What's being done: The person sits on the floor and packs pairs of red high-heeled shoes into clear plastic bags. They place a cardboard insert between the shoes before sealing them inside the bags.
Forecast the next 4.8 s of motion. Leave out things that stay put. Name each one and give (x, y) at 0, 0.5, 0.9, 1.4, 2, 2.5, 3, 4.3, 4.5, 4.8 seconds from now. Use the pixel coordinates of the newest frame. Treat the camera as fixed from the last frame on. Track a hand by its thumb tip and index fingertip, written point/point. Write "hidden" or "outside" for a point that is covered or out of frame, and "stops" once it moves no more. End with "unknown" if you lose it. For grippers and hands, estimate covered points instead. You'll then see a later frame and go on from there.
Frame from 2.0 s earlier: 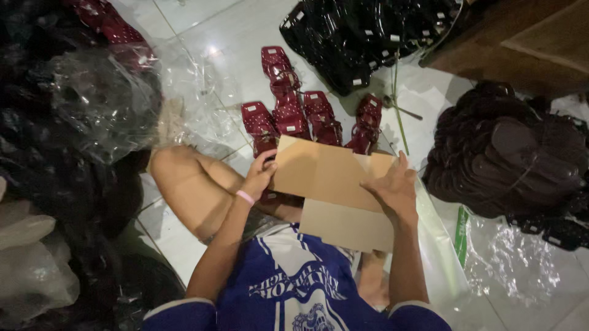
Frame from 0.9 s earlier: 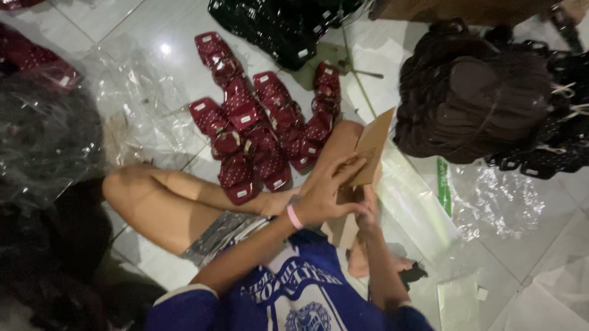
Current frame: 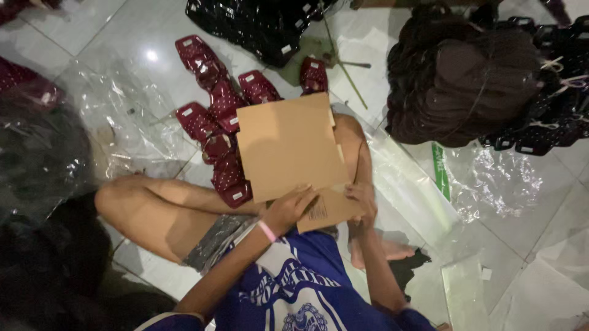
brown cardboard insert: (296, 158) (291, 151) (291, 154) (284, 151) (275, 148) (270, 168) (265, 132) (313, 55) (321, 48) (281, 85)
clear plastic bag: (87, 129) (87, 129) (87, 129) (87, 129) (87, 129) (87, 129) (87, 129) (128, 151) (161, 144) (191, 154)
left hand: (306, 210)/(315, 195) (306, 187)/(285, 171) (310, 197)/(316, 180) (305, 188)/(310, 172) (290, 181)/(301, 164) (253, 219)/(255, 208) (227, 189)/(225, 173) (148, 199)/(125, 171) (174, 197)/(150, 164) (163, 209)/(131, 187)
right hand: (355, 215)/(351, 194) (339, 164)/(350, 152) (332, 160)/(336, 148) (332, 178)/(326, 169) (324, 174)/(314, 167) (327, 155)/(318, 153) (280, 182)/(283, 164) (350, 114)/(337, 92) (342, 125)/(328, 107) (292, 141)/(299, 126)

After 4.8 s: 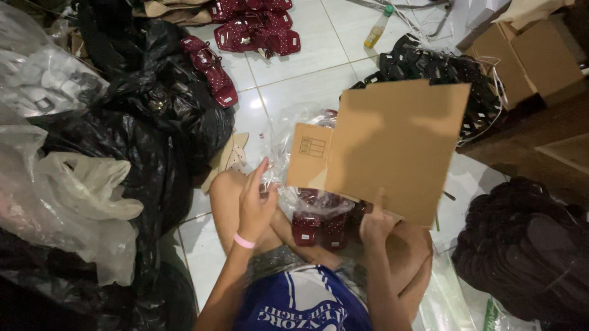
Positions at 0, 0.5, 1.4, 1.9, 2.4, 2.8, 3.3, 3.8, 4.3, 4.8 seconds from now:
brown cardboard insert: (391, 149) (343, 179) (327, 174) (329, 143) (322, 131) (317, 135) (326, 119) (327, 129) (324, 127) (314, 120)
clear plastic bag: (304, 161) (290, 152) (309, 159) (318, 128) (332, 161) (332, 190) (333, 155) (339, 180) (342, 184) (345, 170)
left hand: (275, 187)/(267, 160) (299, 209)/(302, 180) (329, 155)/(344, 142) (284, 174)/(279, 159) (336, 255)/(341, 252) (336, 300)/(335, 301) (324, 207)/(324, 203) (321, 269)/(310, 277) (317, 271)/(320, 274) (251, 134)/(246, 126)
right hand: (377, 194)/(387, 185) (357, 198)/(353, 196) (347, 208)/(349, 196) (331, 184)/(332, 174) (326, 168)/(328, 158) (318, 167)/(316, 159) (327, 156)/(326, 147) (321, 162)/(320, 156) (321, 157)/(329, 150) (328, 146)/(330, 136)

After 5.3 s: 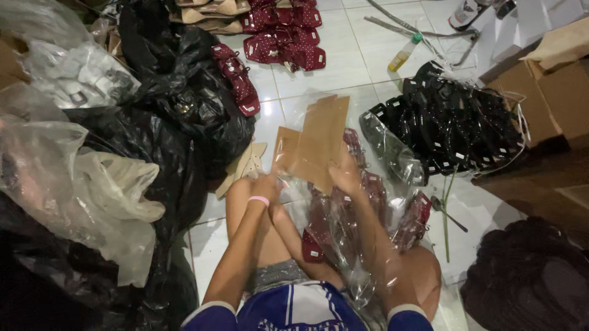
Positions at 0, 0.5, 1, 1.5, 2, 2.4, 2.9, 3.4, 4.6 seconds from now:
brown cardboard insert: (318, 144) (319, 150) (320, 161) (336, 170) stops
clear plastic bag: (350, 188) (346, 186) (347, 196) (365, 207) (391, 207) (391, 207) (391, 207) (391, 207) (330, 204)
pair of red dotted shoes: (316, 225) (316, 225) (316, 225) (316, 225) (316, 225) (316, 225) (316, 225) (316, 225) (356, 213)
left hand: (282, 185)/(276, 174) (275, 186)/(276, 185) (295, 182)/(291, 170) (317, 194)/(332, 172) (288, 215)/(302, 196) (306, 248)/(314, 231) outside (348, 318)/(351, 295) (306, 236)/(307, 232)
right hand: (332, 164)/(336, 140) (331, 150)/(337, 131) (325, 163)/(326, 147) (346, 220)/(338, 205) (404, 241)/(403, 230) (380, 241)/(386, 229) (404, 225)/(430, 225) (372, 213)/(382, 200) (320, 246)/(340, 217)

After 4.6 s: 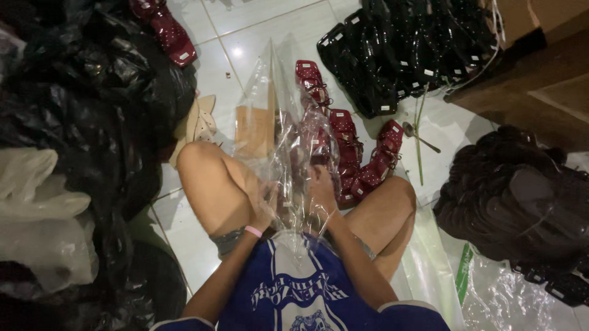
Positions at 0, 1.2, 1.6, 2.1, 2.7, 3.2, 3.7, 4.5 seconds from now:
brown cardboard insert: (262, 120) (262, 120) (278, 115) (226, 99) stops
clear plastic bag: (285, 152) (300, 142) (279, 150) (206, 131) stops
pair of red dotted shoes: (318, 156) (363, 140) (322, 142) (291, 166) (291, 159) (276, 159) stops
pair of red dotted shoes: (323, 170) (323, 170) (323, 170) (323, 170) (324, 163) (347, 199) (314, 193) (289, 178)
left hand: (276, 188)/(277, 183) (271, 196)/(271, 192) (224, 185)/(227, 184) (299, 177)/(295, 157) (314, 213)/(316, 199) (307, 182)/(309, 172) (308, 167)/(322, 164) (262, 176)/(259, 158)
right hand: (293, 195)/(309, 162) (344, 200)/(353, 180) (320, 199)/(321, 179) (302, 216)/(299, 186) (325, 191)/(329, 165) (363, 237)/(371, 206) (308, 260)/(341, 218) (310, 203)/(292, 201)

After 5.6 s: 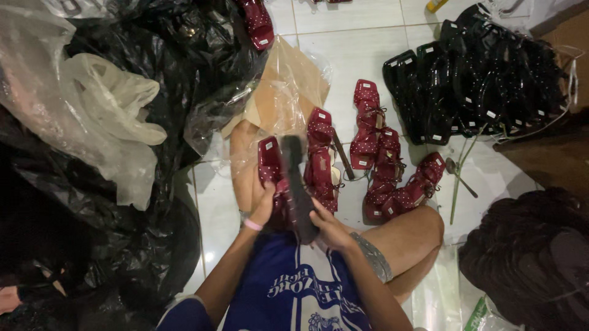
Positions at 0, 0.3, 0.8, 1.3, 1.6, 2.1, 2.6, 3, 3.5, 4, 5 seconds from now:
pair of red dotted shoes: (320, 161) (320, 161) (323, 162) (331, 150) (330, 150) (326, 153) (326, 155) (323, 151) (356, 170) (350, 170) (330, 168)
pair of red dotted shoes: (287, 188) (269, 195) (276, 195) (272, 192) (275, 191) (276, 192) (273, 194) (284, 193) (305, 187) (329, 167) (332, 171)
left hand: (273, 179)/(266, 159) (270, 188)/(249, 163) (264, 185)/(234, 166) (270, 184)/(237, 164) (275, 194)/(239, 170) (269, 192)/(235, 173) (267, 191)/(236, 181) (281, 200)/(259, 176) (300, 197)/(284, 169) (328, 155)/(318, 145) (321, 163)/(307, 151)
right hand: (311, 213)/(306, 192) (288, 224)/(290, 197) (308, 214)/(345, 184) (350, 178)/(347, 157) (340, 170)/(343, 150) (333, 175)/(338, 158) (330, 157)/(337, 160) (320, 154)/(322, 152) (363, 180)/(350, 175) (355, 182)/(355, 173) (323, 179)/(348, 158)

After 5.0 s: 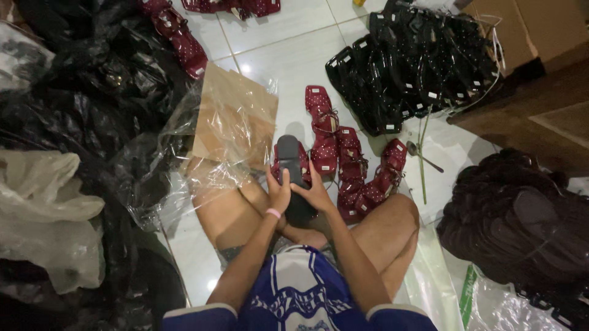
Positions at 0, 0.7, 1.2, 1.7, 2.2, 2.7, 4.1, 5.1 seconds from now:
pair of red dotted shoes: (294, 177) (293, 177) (300, 177) (300, 170) (299, 172) (300, 172) (308, 173) (297, 193)
pair of red dotted shoes: (291, 184) (302, 182) (296, 181) (296, 165) (295, 177) (298, 177) (313, 176) (299, 198)
pair of red dotted shoes: (351, 172) (351, 172) (351, 172) (351, 172) (351, 172) (351, 172) (360, 164) (311, 176)
left hand: (286, 172)/(271, 163) (289, 180)/(270, 164) (310, 193)/(283, 175) (312, 197)/(288, 179) (280, 161)/(277, 154) (285, 162)/(286, 153) (308, 179)/(294, 149) (291, 169)/(285, 158)
right hand: (292, 187)/(312, 161) (326, 178)/(329, 170) (323, 183)/(317, 172) (312, 188)/(319, 168) (314, 184)/(315, 167) (316, 184)/(318, 170) (342, 198)/(361, 171) (317, 218)/(327, 202)

